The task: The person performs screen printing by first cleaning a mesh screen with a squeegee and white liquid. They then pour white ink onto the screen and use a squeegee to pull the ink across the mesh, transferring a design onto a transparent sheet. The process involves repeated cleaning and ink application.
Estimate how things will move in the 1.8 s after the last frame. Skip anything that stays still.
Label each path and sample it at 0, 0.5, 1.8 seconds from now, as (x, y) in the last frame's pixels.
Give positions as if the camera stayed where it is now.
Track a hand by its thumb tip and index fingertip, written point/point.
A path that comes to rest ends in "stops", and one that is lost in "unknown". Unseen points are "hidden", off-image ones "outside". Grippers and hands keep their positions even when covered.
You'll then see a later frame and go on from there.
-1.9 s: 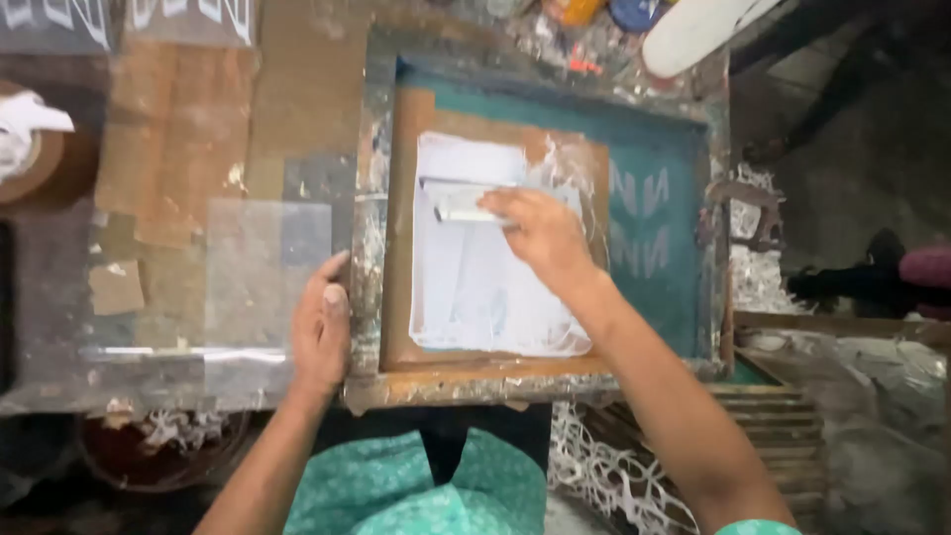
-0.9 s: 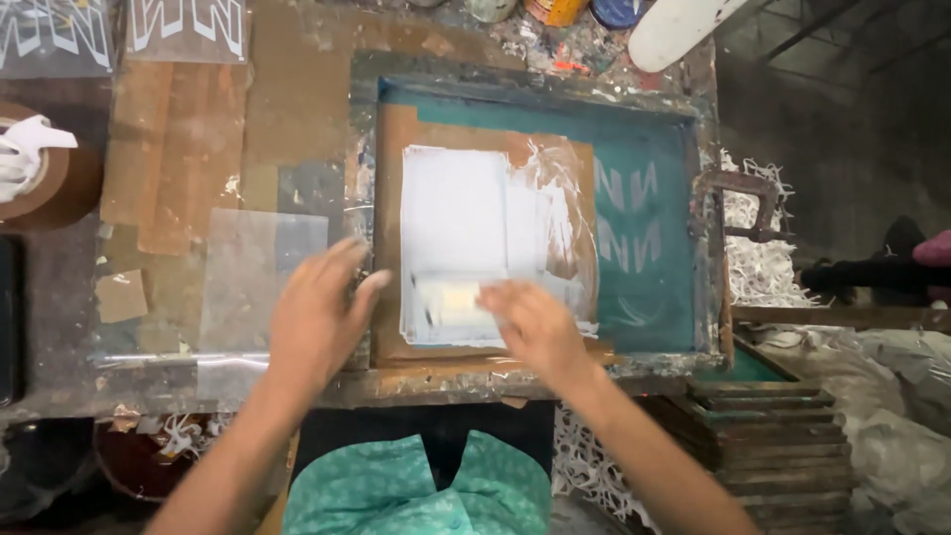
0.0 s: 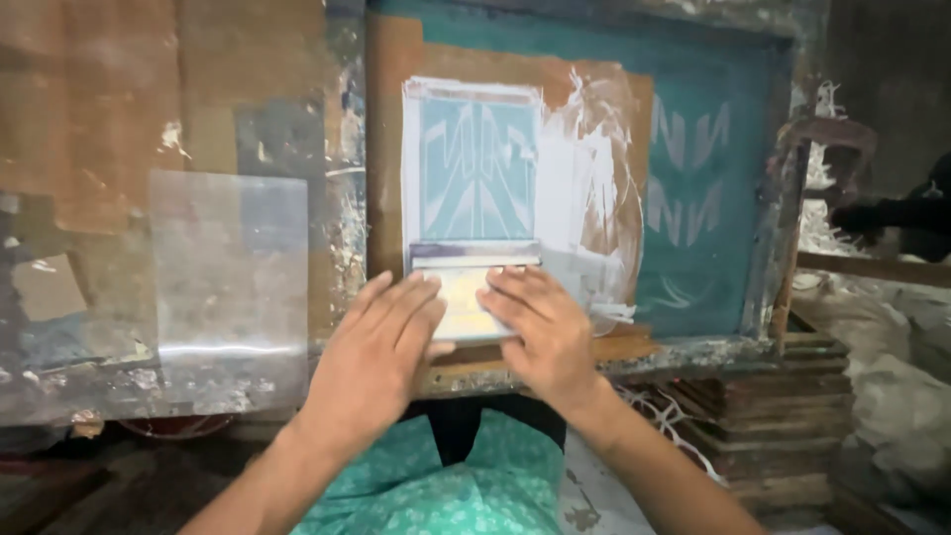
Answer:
squeegee: (473, 290) (467, 342) (464, 361)
left hand: (446, 345)/(438, 302) (441, 390)/(434, 344) (373, 362)/(331, 309)
right hand: (508, 322)/(484, 291) (511, 362)/(486, 339) (516, 393)/(490, 363)

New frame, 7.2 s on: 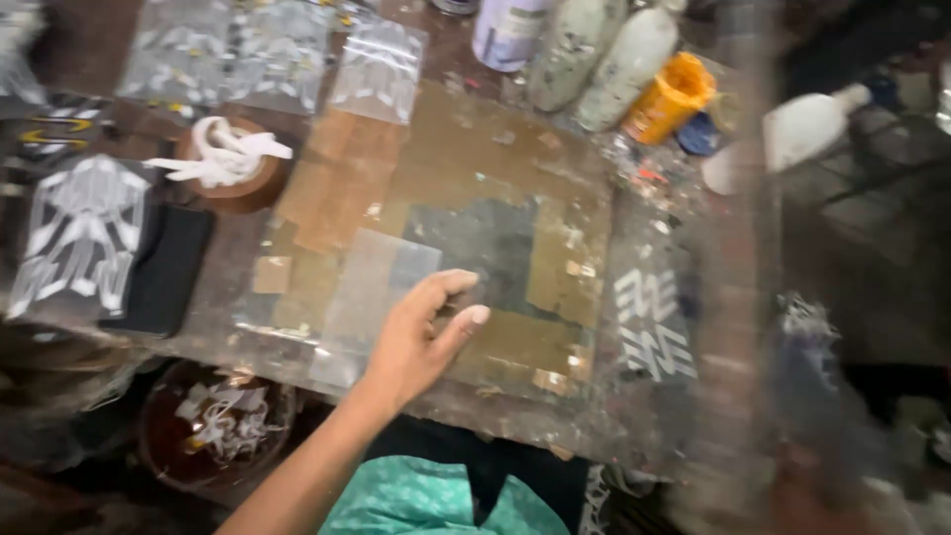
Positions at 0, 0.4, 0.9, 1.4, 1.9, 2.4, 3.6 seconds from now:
squeegee: hidden (645, 348) (617, 250) (626, 289) (630, 308) (608, 293) (569, 393)
wooden printing frame with green mesh: (743, 253) (590, 294) (586, 293) (583, 299) (577, 295) (583, 295) (590, 297)
left hand: (472, 312)/(467, 283) (420, 296)/(437, 284) (430, 302)/(439, 286) (433, 304)/(441, 288) stops
right hand: (716, 471)/(718, 467) (654, 374)/(663, 354) (638, 281)/(638, 260) (630, 330)/(635, 305) (621, 312)/(621, 311) (647, 308)/(623, 291) (597, 421)/(572, 397)

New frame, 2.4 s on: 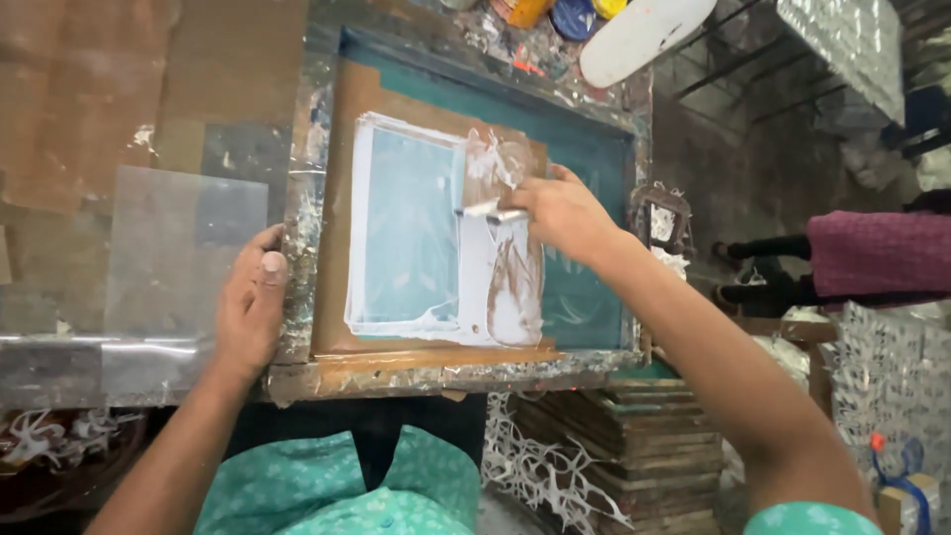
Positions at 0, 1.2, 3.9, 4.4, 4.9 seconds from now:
squeegee: (495, 211) (462, 328) (471, 344) (617, 242) (676, 308)
wooden printing frame with green mesh: (468, 215) (476, 217) (471, 239) stops
ink can with spatula: hidden hidden (67, 46) (410, 288) (538, 276)
left hand: (277, 259)/(285, 230) (287, 257)/(286, 228) outside (434, 354)/(355, 234) (534, 335)/(466, 221)
right hand: (537, 223)/(511, 206) (493, 352)/(466, 331) (509, 352)/(497, 344) (623, 290)/(626, 250) (672, 361)/(693, 321)

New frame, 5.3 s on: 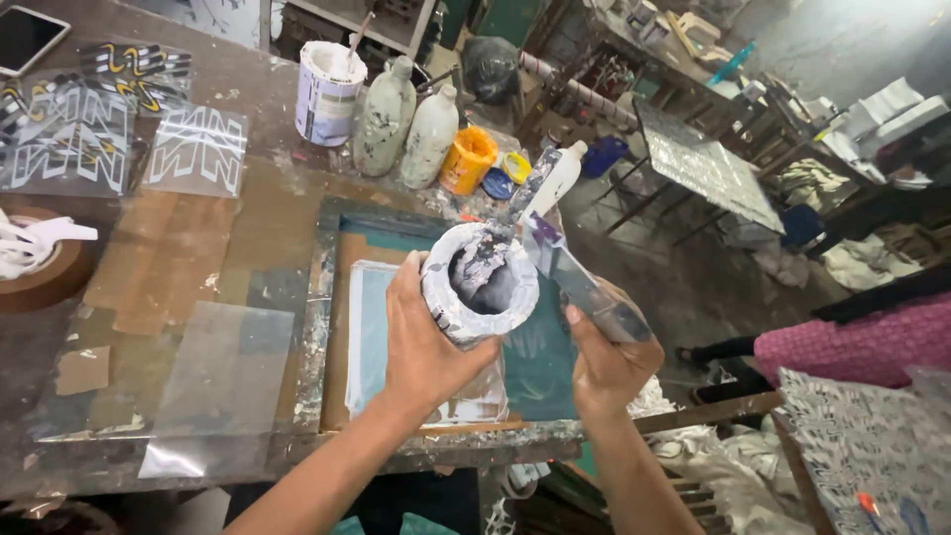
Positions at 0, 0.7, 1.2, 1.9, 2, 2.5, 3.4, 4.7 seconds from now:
squeegee: (582, 282) (510, 299) (545, 295) (628, 273) (595, 295) (569, 300) (543, 325) (493, 224)
ink can with spatula: (480, 285) (455, 283) (440, 284) (470, 305) (475, 304) (455, 304) (460, 312) (257, 33)
left hand: (492, 333)/(415, 256) (494, 328)/(393, 260) (492, 330)/(391, 254) (491, 354)/(405, 273) (498, 356)/(412, 273) (468, 350)/(393, 275) (467, 356)/(410, 286) (276, 92)/(187, 41)
right hand: (573, 314)/(589, 288) (534, 338)/(527, 296) (572, 327)/(564, 289) (607, 320)/(645, 284) (571, 332)/(592, 310) (602, 332)/(586, 298) (570, 353)/(552, 320) (507, 231)/(512, 217)

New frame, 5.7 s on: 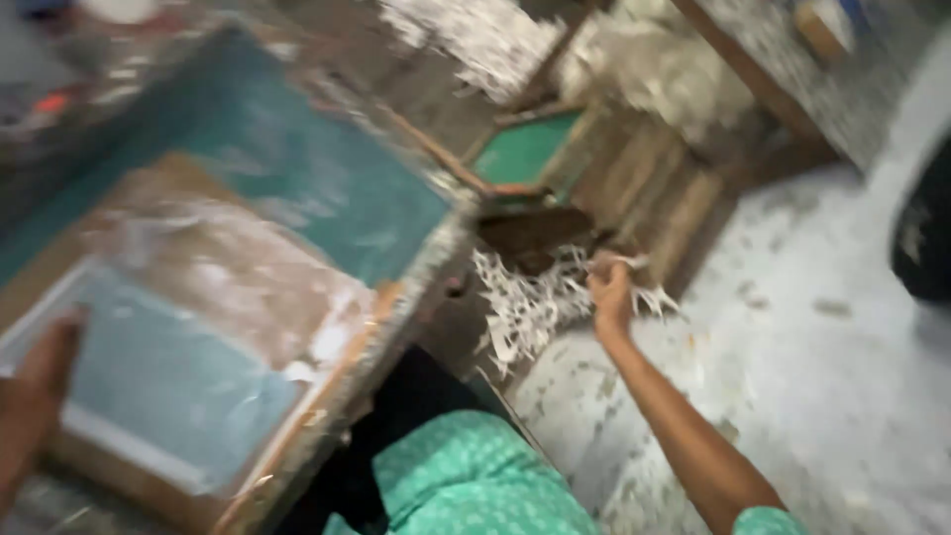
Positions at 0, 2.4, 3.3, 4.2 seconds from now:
tangle of white fabric scraps: (550, 297) hidden (549, 328) (581, 252)

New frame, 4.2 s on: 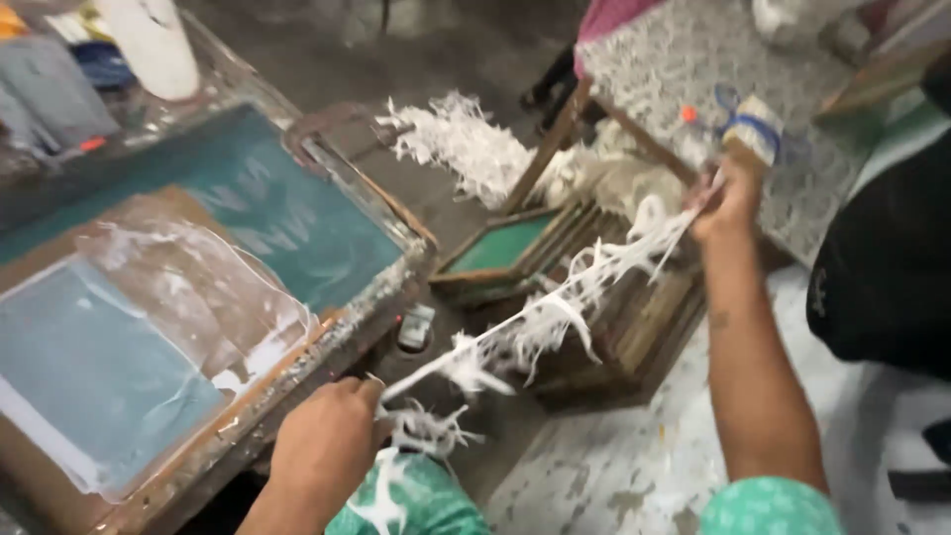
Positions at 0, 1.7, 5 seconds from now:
tangle of white fabric scraps: (535, 327) (500, 334) outside
right hand: (726, 163)/(716, 175) (649, 232)/(646, 242) unknown

